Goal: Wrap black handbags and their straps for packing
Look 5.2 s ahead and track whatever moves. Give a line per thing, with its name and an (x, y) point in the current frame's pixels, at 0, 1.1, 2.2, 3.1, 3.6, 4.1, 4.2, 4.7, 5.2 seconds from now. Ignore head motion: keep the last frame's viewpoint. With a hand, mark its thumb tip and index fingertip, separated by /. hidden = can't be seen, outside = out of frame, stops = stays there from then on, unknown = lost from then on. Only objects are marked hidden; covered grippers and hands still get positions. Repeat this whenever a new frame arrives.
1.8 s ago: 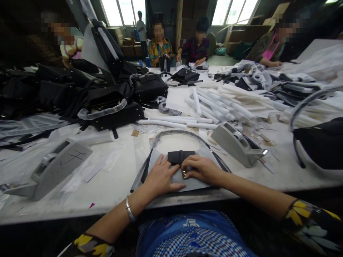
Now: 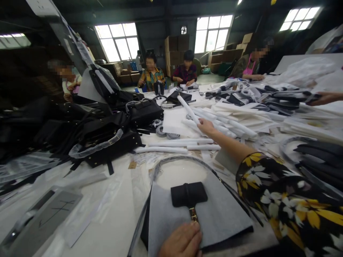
black handbag with white wrapping sheet: hidden (192, 217) (196, 194) (193, 210) (189, 211) (190, 212) (190, 212) stops
right hand: (195, 125)/(194, 121) (243, 246)/(228, 241) (254, 128)/(248, 122) unknown

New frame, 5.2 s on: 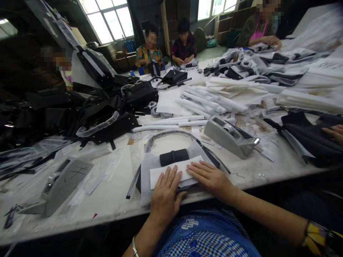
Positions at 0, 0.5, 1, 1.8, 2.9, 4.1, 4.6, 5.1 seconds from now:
black handbag with white wrapping sheet: (176, 171) (174, 170) (175, 171) (171, 170) (158, 151) (165, 166) (172, 170) (173, 173)
white rectangular foam pad: (177, 172) (175, 172) (178, 173) (174, 170) (149, 150) (163, 163) (176, 172) (176, 176)
clear plastic strip: hidden hidden hidden hidden hidden (207, 207) (207, 207) (202, 183)
left hand: (179, 188)/(181, 172) (178, 185)/(184, 174) (177, 185)/(187, 173) (176, 184)/(185, 172) (155, 166)/(150, 152) (165, 176)/(171, 165) (178, 185)/(188, 176) (180, 192)/(189, 181)
right hand: (196, 179)/(186, 171) (198, 180)/(187, 173) (214, 190)/(208, 185) (194, 176)/(190, 174) (197, 139)/(196, 141) (186, 180)/(185, 175) (189, 143)/(188, 143) unknown

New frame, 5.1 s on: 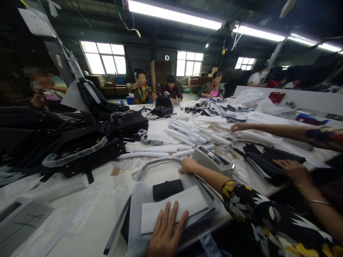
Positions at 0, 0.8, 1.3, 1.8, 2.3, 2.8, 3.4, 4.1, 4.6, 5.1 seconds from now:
black handbag with white wrapping sheet: (169, 206) (169, 204) (168, 201) stops
white rectangular foam pad: (174, 209) (171, 205) (169, 203) stops
clear plastic strip: (199, 214) (188, 180) (187, 198) (186, 196) (186, 197) (186, 197) (186, 196) (196, 209) (194, 200) (192, 196)
left hand: (179, 230)/(187, 214) (171, 222)/(184, 209) (173, 221)/(184, 206) (185, 223)/(185, 206) (180, 213)/(186, 202) (184, 213)/(189, 202) (185, 213)/(191, 201) (189, 215)/(196, 202) stops

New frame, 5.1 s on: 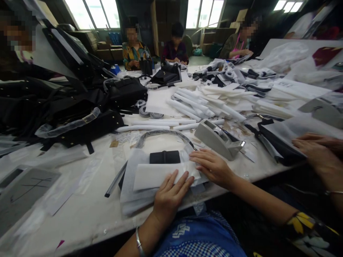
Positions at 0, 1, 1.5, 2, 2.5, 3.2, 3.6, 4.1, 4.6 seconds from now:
clear plastic strip: (191, 170) (198, 188) (195, 184) (194, 181) (192, 174) (191, 174) (192, 173) stops
left hand: (185, 190)/(193, 179) (183, 188)/(193, 180) (182, 190)/(190, 177) (192, 188)/(191, 178) (190, 185)/(192, 177) (186, 184)/(188, 177) (186, 183)/(191, 176) stops
right hand: (196, 170)/(189, 163) (214, 212)/(204, 212) (209, 194)/(201, 194) (208, 198)/(200, 197) (217, 237)/(205, 231) (186, 167)/(188, 169) (186, 166)/(188, 162) (226, 134)/(224, 134) (229, 129)/(232, 136)

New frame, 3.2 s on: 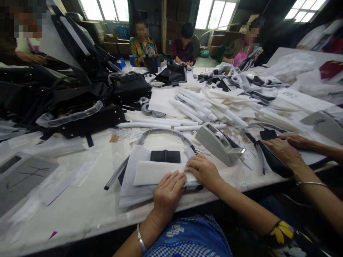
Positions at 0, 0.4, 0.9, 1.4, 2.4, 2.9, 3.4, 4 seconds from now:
piece of clear tape: hidden hidden hidden (230, 135) (251, 164) (193, 181) (187, 173) (182, 167)
right hand: (185, 169)/(186, 170) (184, 167)/(187, 163) (227, 139)/(225, 139) (231, 134)/(233, 141) (256, 167)/(253, 167) (196, 183)/(198, 180) (186, 171)/(187, 167) (181, 160)/(179, 152)

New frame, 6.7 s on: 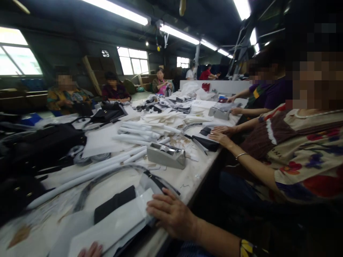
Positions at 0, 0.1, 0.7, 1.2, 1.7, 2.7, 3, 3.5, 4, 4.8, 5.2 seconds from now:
black handbag with white wrapping sheet: (118, 221) (118, 222) (113, 219) (105, 220) (97, 211) (87, 205) (92, 208) (81, 199) (116, 226) (120, 231) (117, 236)
white rectangular foam pad: (115, 228) (120, 224) (116, 220) (109, 217) (82, 211) hidden hidden hidden (118, 219) (124, 230) (122, 234)
clear plastic strip: (146, 201) (148, 203) (141, 197) (136, 192) (111, 187) (98, 181) (105, 182) (92, 173) (142, 194) hidden hidden
clear plastic strip: hidden hidden hidden hidden hidden (148, 221) (157, 241) outside outside (72, 218) outside
right hand: (159, 225)/(148, 215) (160, 237)/(149, 228) (145, 234)/(149, 231) (104, 256)/(106, 242) outside/(86, 237) (155, 238)/(151, 243) (139, 231)/(136, 201) outside/(87, 235) outside (67, 214)/(74, 210) outside

